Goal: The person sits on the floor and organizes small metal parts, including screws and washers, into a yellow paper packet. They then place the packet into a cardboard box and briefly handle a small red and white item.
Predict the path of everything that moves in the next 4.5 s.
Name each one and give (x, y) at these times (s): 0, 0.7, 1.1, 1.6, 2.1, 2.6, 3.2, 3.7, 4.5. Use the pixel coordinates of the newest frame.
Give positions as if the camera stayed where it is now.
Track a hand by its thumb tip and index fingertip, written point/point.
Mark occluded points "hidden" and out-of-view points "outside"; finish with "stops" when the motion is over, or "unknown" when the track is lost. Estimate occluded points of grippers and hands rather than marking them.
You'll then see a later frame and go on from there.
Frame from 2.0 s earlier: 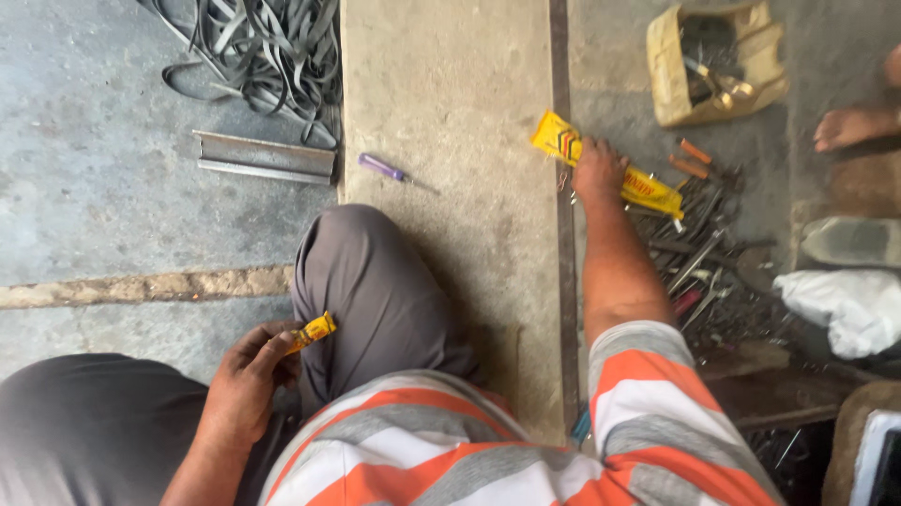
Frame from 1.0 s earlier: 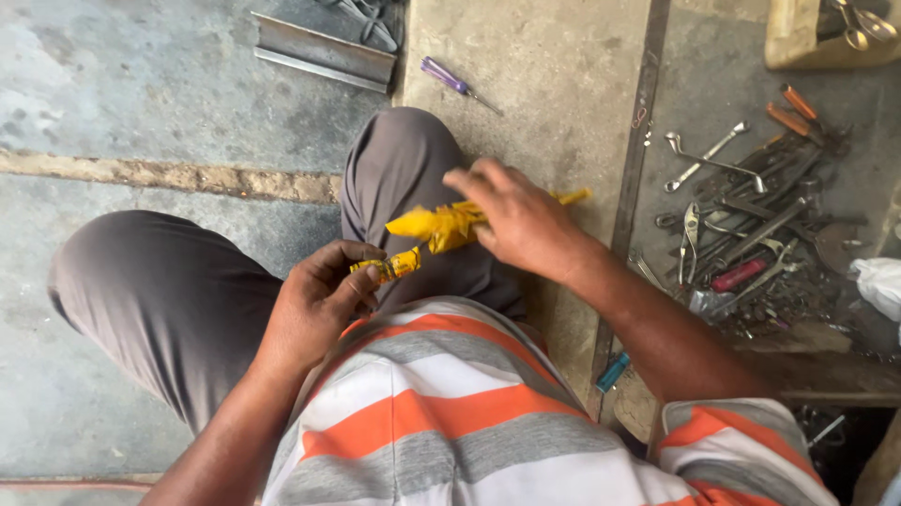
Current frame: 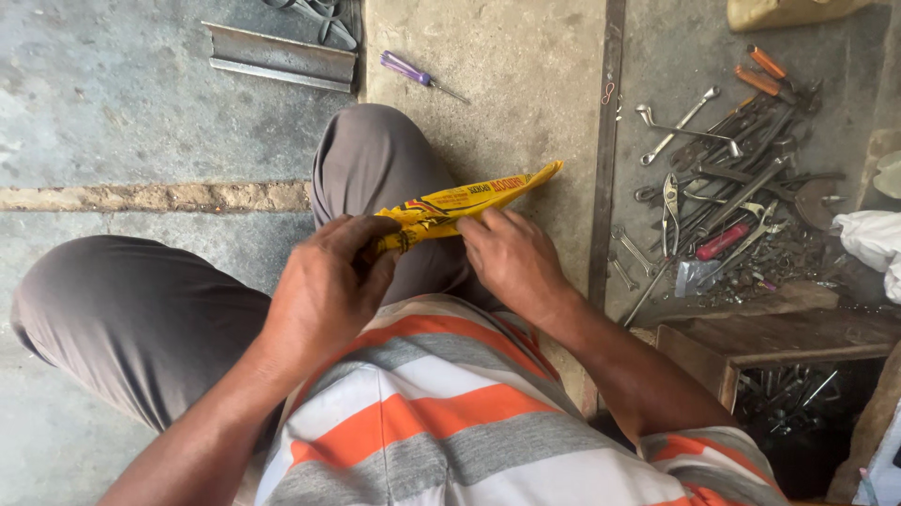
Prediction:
long yellow packet: (458, 204) (461, 198) (474, 199) (467, 196) (463, 201) (534, 179) (540, 179) (682, 53) (420, 251)
left hand: (391, 256)/(392, 225) (446, 240)/(448, 225) (454, 231)/(454, 212) (450, 207)/(440, 186) (421, 215)/(433, 190) (544, 174)/(574, 156) (523, 218)/(559, 161) (544, 201)/(537, 145) (463, 232)/(456, 231)
right hand: (467, 241)/(463, 227) (470, 243)/(465, 235) (473, 241)/(470, 236) (464, 239)/(468, 218) (467, 217)/(465, 182) (517, 207)/(532, 194) (495, 196)/(488, 155) (607, 64)/(626, 11) (476, 217)/(439, 185)

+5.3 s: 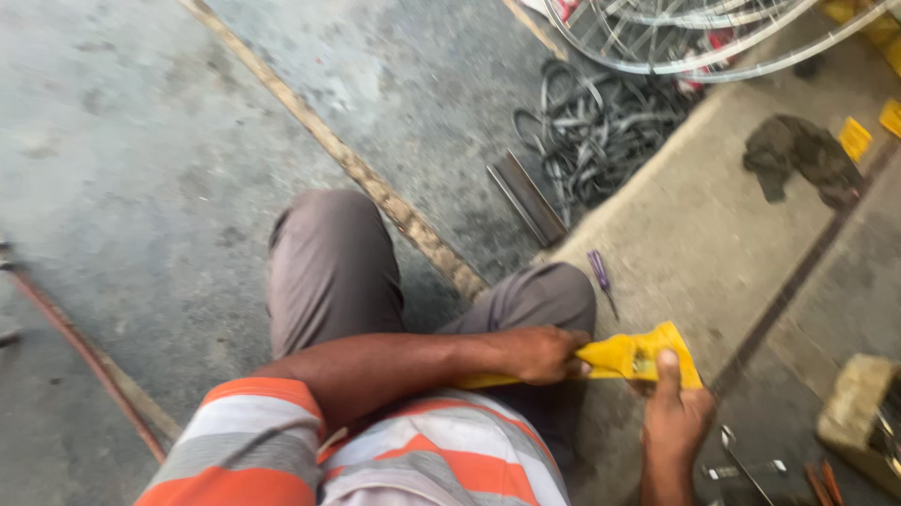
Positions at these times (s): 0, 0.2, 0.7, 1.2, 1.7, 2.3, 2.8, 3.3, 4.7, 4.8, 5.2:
long yellow packet: (598, 360) (580, 351) (508, 340) (462, 348) (501, 325) (526, 324) (504, 349) (510, 346) (518, 344) (515, 344) (535, 354)
beige cut-open plastic tool container: (866, 415) (866, 415) (866, 415) (866, 415) (866, 415) (826, 409) (686, 353) (681, 343) stops
pale pink rubber band: (701, 389) (701, 389) (701, 389) (701, 389) (701, 389) (701, 389) hidden hidden (699, 442) (707, 442) (673, 392)
left hand: (587, 375)/(587, 358) (580, 364)/(576, 348) (614, 306)/(595, 326) (560, 341)/(535, 342) (544, 331)/(515, 325) (563, 327)/(528, 337) (574, 331)/(544, 339) (581, 331)/(546, 342) (577, 330)/(548, 337) (577, 329)/(548, 337) (591, 348)/(573, 350)
right hand: (663, 354)/(654, 362) (615, 318)/(625, 319) (553, 312)/(564, 299) (604, 385)/(615, 370) (838, 409)/outside (795, 364)/(824, 366) (634, 294)/(662, 295) (677, 347)/(698, 351) (712, 448)/(706, 441) (719, 448)/(714, 441) (682, 403)/(683, 401)

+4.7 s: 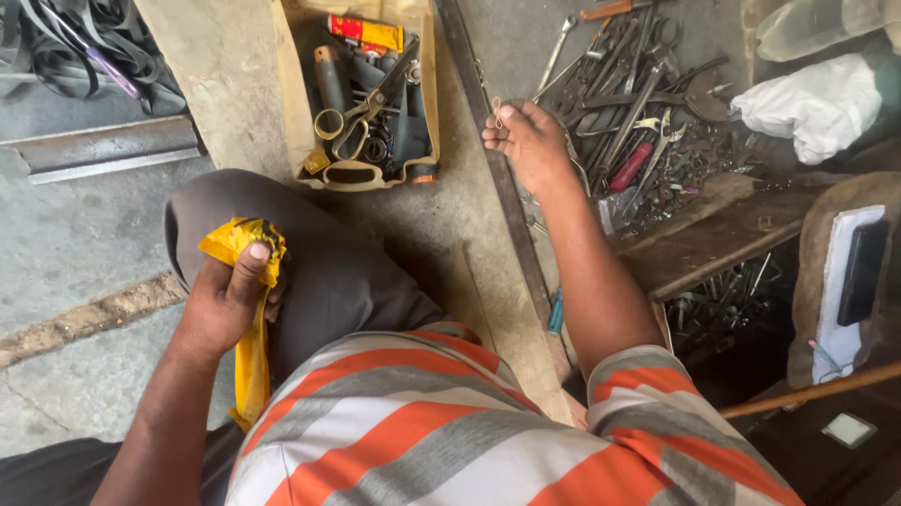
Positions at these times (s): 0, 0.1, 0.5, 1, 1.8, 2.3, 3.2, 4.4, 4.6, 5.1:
long yellow packet: (252, 326) (251, 328) (256, 329) (255, 347) (262, 356) stops
pale pink rubber band: (497, 114) (497, 111) (402, 146) (349, 260) hidden hidden hidden hidden hidden hidden
left hand: (263, 245)/(278, 263) (263, 244)/(279, 262) (274, 260)/(291, 257) (269, 287)/(290, 276) (297, 301)/(299, 314) (299, 296)/(303, 311) (303, 294)/(310, 310) (297, 293)/(302, 306) stops
right hand: (504, 110)/(497, 109) (503, 108)/(496, 106) (413, 151)/(413, 147) (365, 243)/(358, 237) (462, 157)/(459, 145) (430, 185)/(431, 175) (431, 193)/(431, 182) (431, 187)/(435, 179) stops

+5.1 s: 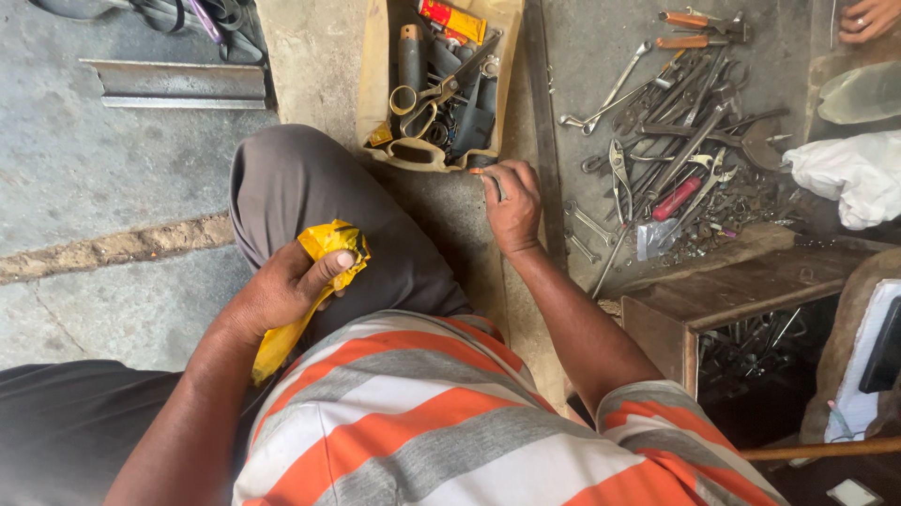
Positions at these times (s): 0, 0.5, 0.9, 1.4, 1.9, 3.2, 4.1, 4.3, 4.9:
right hand: (484, 178)/(489, 168) (484, 178)/(487, 168) (486, 178)/(489, 169) (487, 177)/(490, 169) (485, 181)/(492, 170) (480, 173)/(483, 169) (484, 171)/(486, 166) (480, 184)/(482, 179) (462, 245)/(458, 231)

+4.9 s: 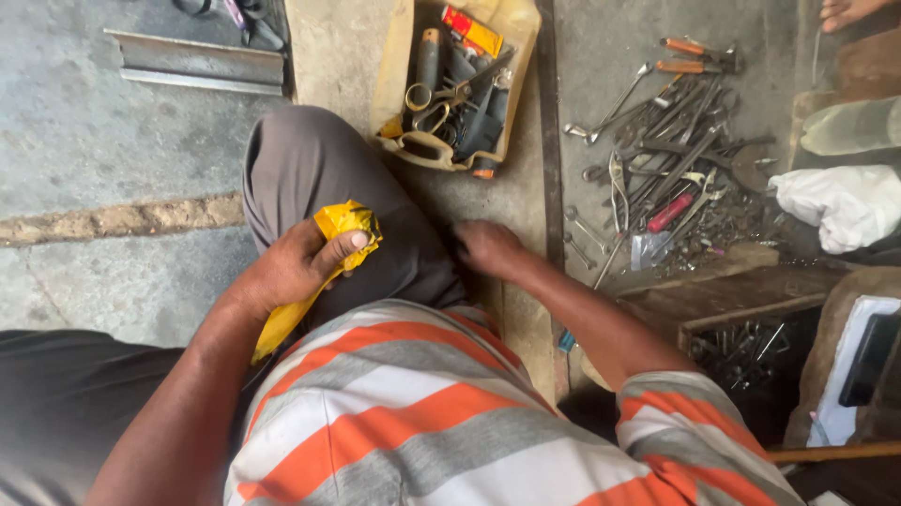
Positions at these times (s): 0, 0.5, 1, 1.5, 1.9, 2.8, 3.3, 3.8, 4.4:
long yellow packet: (310, 288) (334, 270) (299, 258) (296, 219) (219, 285) (309, 250) (271, 291) (290, 259) (350, 227)
thin dark rubber band: hidden (394, 201) (319, 223) hidden hidden (310, 250) (285, 207) (265, 174) (372, 190)
left hand: (363, 237)/(355, 252) (356, 226)/(368, 232) (268, 229)/(283, 228) (253, 236)/(255, 235) (313, 265)/(306, 231) (282, 290)/(263, 246) (352, 223)/(334, 204) (286, 215)/(297, 190) (325, 276)/(320, 268)
right hand: (464, 245)/(460, 230) (418, 196)/(414, 198) (333, 214)/(326, 213) (299, 222)/(272, 215) (316, 271)/(304, 221) (465, 153)/(295, 114) (306, 295)/(303, 206) (372, 215)/(347, 185) (382, 145)/(363, 143)

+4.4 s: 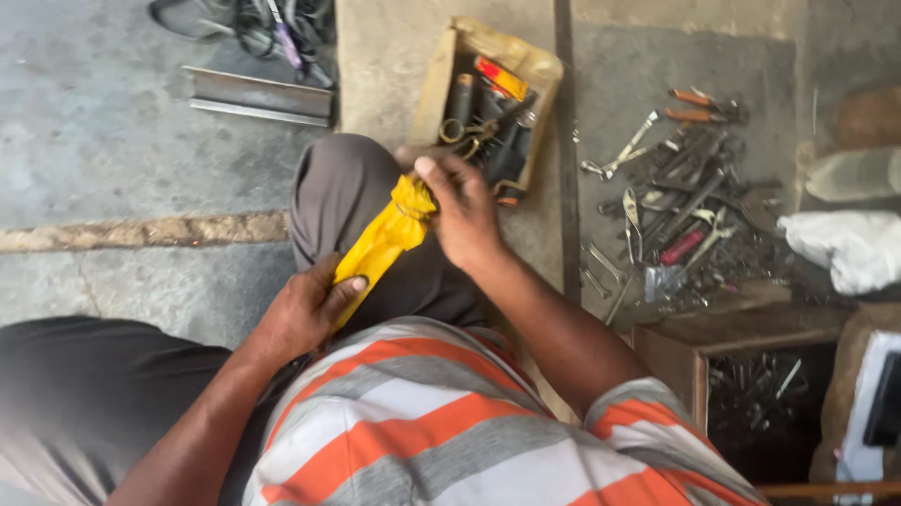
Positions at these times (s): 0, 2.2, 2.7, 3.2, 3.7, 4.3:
long yellow packet: (377, 249) (864, 246) stops
beige cut-open plastic tool container: (484, 110) (484, 110) (483, 112) (509, 91) (462, 113) (464, 101)
red and yellow glue tube: (501, 77) (501, 77) (501, 77) (501, 77) (501, 77) (419, 71)
left hand: (360, 287)/(353, 281) (267, 201)/(256, 183) (216, 291)/(209, 270) (217, 290)/(210, 272) (220, 297)/(216, 275) (231, 280)/(229, 262)
right hand: (425, 168)/(406, 167) (667, 182)/(676, 177) (506, 138)/(537, 126) (548, 107)/(557, 95) (500, 80)/(493, 52) (424, 78)/(428, 65)

